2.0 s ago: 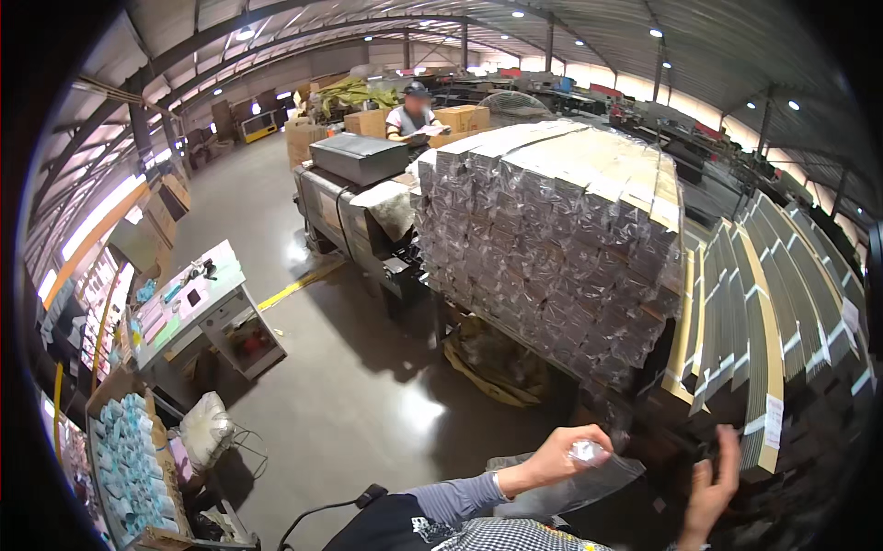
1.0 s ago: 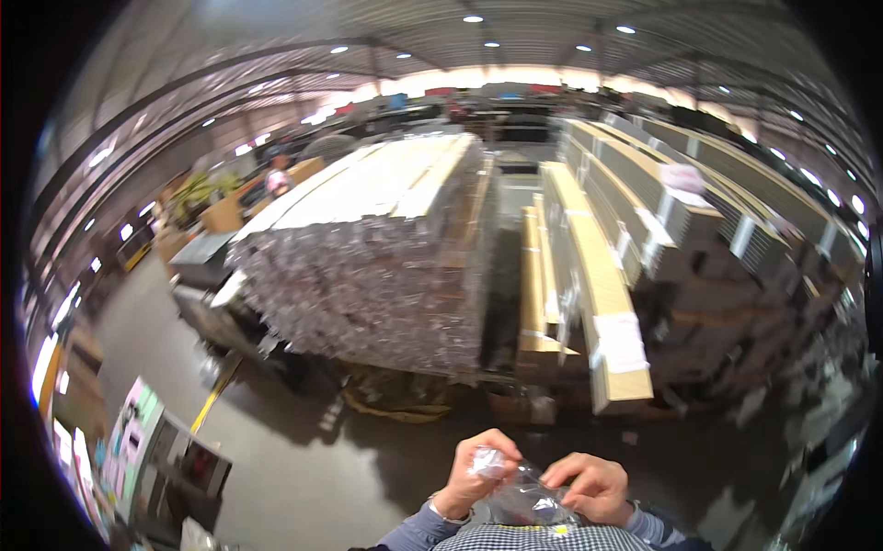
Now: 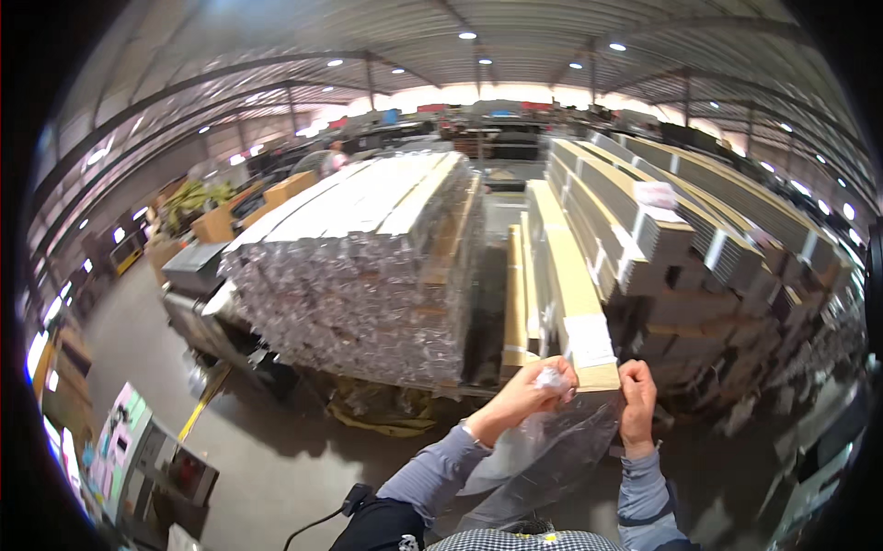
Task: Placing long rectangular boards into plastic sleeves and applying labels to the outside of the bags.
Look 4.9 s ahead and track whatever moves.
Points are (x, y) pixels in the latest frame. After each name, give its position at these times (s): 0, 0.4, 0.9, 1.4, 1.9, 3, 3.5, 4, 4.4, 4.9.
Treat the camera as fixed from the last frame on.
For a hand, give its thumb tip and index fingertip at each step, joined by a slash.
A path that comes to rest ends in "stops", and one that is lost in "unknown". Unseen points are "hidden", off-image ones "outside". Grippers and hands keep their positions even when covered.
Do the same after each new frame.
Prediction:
bunch of clear plastic sleeves: (538, 448) (546, 424) (514, 448) (511, 488) (489, 492) (346, 414) (382, 409) (378, 384) (375, 385) (406, 424)
strapped bundle of long boards: (568, 282) (568, 282) (583, 324) (553, 296) (495, 379) (420, 466) (499, 278) (493, 232) (451, 223) (451, 223)
left hand: (571, 386)/(572, 387) (574, 357)/(575, 361) (549, 371)/(558, 368) (536, 423)/(527, 432) (490, 459)/(485, 430) (291, 378)/(310, 380) (364, 367)/(365, 359) (383, 356)/(375, 344) (347, 367)/(347, 354) (364, 368)/(374, 349)
right hand: (625, 378)/(623, 382) (622, 352)/(616, 352) (623, 372)/(621, 373) (576, 428)/(575, 433) (531, 435)/(523, 424) (447, 509)/(454, 479) (503, 200)/(500, 203) (506, 194)/(501, 206) (512, 234)/(524, 217) (568, 301)/(575, 291)

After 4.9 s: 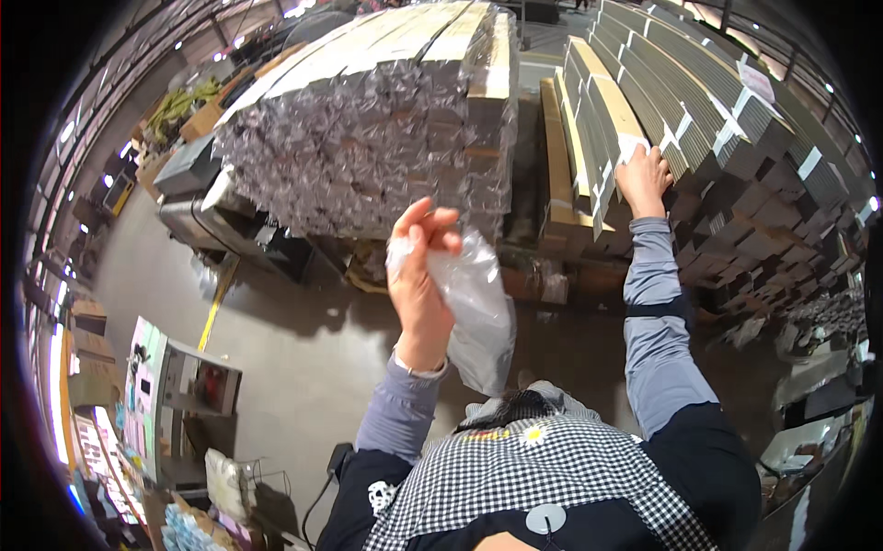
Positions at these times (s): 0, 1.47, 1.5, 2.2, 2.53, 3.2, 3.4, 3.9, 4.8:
bunch of clear plastic sleeves: (472, 303) (632, 329) (634, 331) (649, 329) (641, 354) (634, 322) (615, 316) (595, 327) (558, 357)
strapped bundle of long boards: (610, 110) (649, 165) (649, 165) (649, 165) (649, 165) (649, 165) (649, 165) (648, 185) (601, 283)
left hand: (413, 230)/(424, 203) (622, 278)/(614, 292) (623, 279)/(615, 294) (647, 306)/(634, 300) (639, 296)/(636, 310) (638, 296)/(639, 290) (626, 282)/(624, 283) (624, 240)/(619, 242) (567, 314)/(569, 275)
right hand: (632, 163)/(638, 154) (677, 295)/(666, 311) (680, 296)/(668, 312) (694, 296)/(695, 305) (713, 317)/(700, 338) (695, 283)/(694, 287) (681, 269)/(679, 271) (679, 247)/(675, 258) (611, 291)/(607, 295)

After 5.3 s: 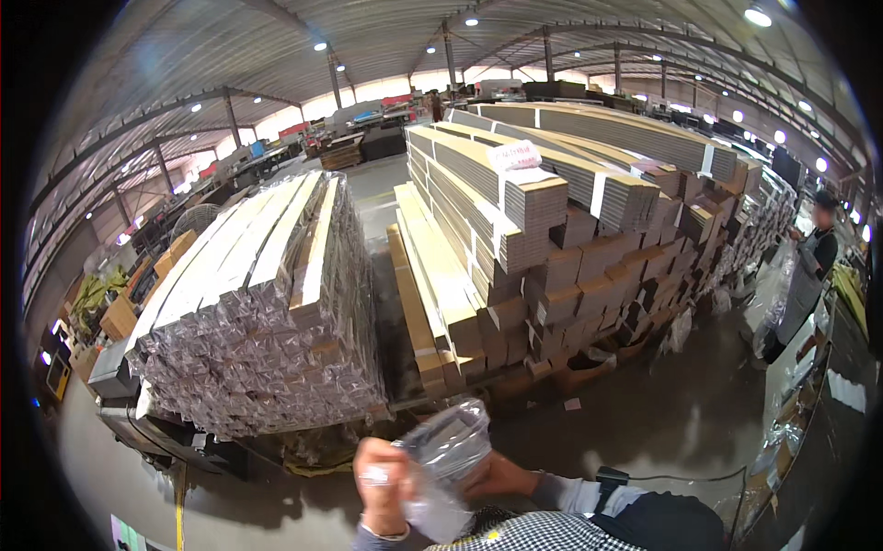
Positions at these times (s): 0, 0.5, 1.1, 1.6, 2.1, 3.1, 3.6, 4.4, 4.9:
bunch of clear plastic sleeves: (430, 499) (310, 495) (277, 459) (306, 458) (387, 483) (490, 451) (498, 449) (487, 454) (474, 448)
strapped bundle of long boards: (453, 444) (359, 307) (318, 237) (291, 234) stops
strapped bundle of long boards: (435, 262) (435, 262) (435, 262) (435, 262) (429, 247) (442, 295) stops
left hand: (383, 462)/(382, 439) (255, 459)/(238, 429) (240, 447)/(232, 439) (273, 443)/(251, 419) (341, 441)/(315, 407) (458, 415)/(464, 417) (459, 417)/(470, 432) (458, 425)/(464, 431) (446, 421)/(459, 408)
right hand: (469, 491)/(462, 443) (385, 383)/(390, 354) (320, 199)/(314, 208) (378, 258)/(389, 242) (446, 308)/(446, 294) (499, 405)/(501, 416) (503, 410)/(501, 414) (519, 409)/(519, 426) (511, 392)/(517, 393)

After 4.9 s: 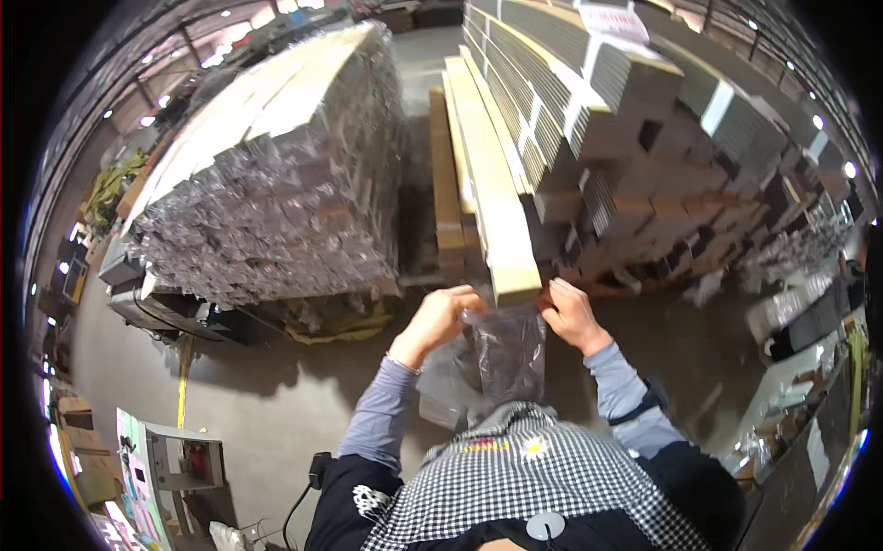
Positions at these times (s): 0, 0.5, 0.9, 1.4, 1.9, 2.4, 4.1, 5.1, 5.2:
bunch of clear plastic sleeves: (490, 358) (483, 324) (464, 363) (486, 392) (445, 402) (280, 436) (278, 301) (402, 316) (407, 330)
strapped bundle of long boards: (493, 179) (493, 179) (500, 218) (520, 181) (480, 350) (427, 214) (202, 126) stops
left hand: (467, 319)/(485, 307) (486, 254)/(485, 256) (492, 272)/(494, 293) (492, 350)/(482, 321) (459, 352)/(457, 325) (182, 372)/(189, 299) (241, 280)/(235, 259) (347, 261)/(333, 205) (349, 265)/(326, 201)
right hand: (548, 305)/(553, 307) (548, 249)/(545, 250) (551, 266)/(549, 287) (530, 312)/(525, 315) (508, 335)/(510, 332) (420, 405)/(420, 362) unknown

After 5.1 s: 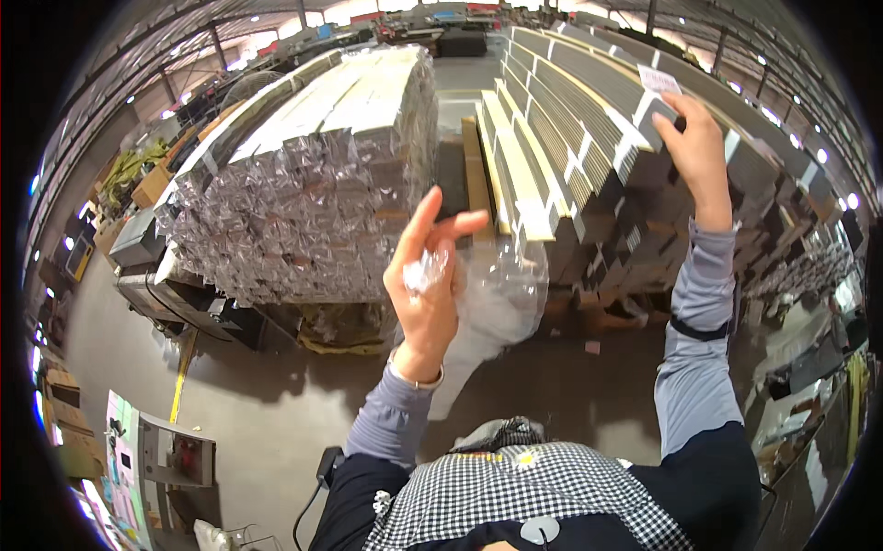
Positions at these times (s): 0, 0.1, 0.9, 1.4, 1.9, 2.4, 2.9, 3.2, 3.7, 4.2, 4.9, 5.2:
bunch of clear plastic sleeves: (490, 296) (500, 305) (648, 381) (668, 327) (631, 315) (626, 411) (560, 396) (527, 415) (524, 424) (355, 397) (223, 303) (228, 261)
strapped bundle of long boards: (614, 85) (630, 96) (711, 141) (711, 141) (711, 141) (688, 195) (643, 191) (613, 236) (581, 365) (556, 142) (267, 140) (250, 133)
left hand: (449, 243)/(431, 196) (458, 244)/(435, 189) (646, 292)/(650, 300) (691, 234)/(702, 231) (659, 183)/(660, 182) (673, 270)/(661, 301) (600, 311)/(599, 266) (557, 341)/(556, 306) (555, 349)/(558, 330) (252, 284)/(256, 213) (189, 259)/(161, 263) (217, 211)/(182, 210)
right hand: (658, 119)/(666, 99) (683, 140)/(689, 118) (733, 351)/(709, 363) (760, 240)/(757, 247) (734, 196)/(725, 196) (729, 256)/(716, 280) (650, 307)/(653, 299) (606, 335)/(607, 331) (600, 368)/(612, 346) (460, 371)/(467, 334) (309, 52)/(309, 60) (302, 67)/(300, 80)

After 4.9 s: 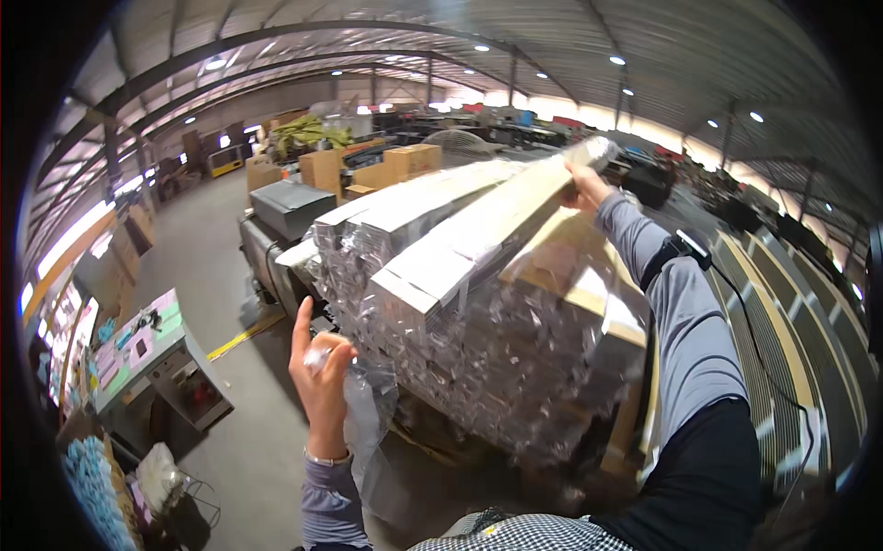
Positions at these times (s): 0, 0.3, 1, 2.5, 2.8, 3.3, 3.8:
bunch of clear plastic sleeves: (366, 406) (389, 347) (489, 515) hidden hidden hidden hidden
strapped bundle of long boards: (483, 227) (476, 216) (567, 227) stops
left hand: (353, 337)/(312, 301) (406, 285)/(364, 251) (465, 448)/(463, 394) unknown
right hand: (567, 160)/(560, 168) (545, 168)/(536, 179) (629, 108)/(632, 104) unknown

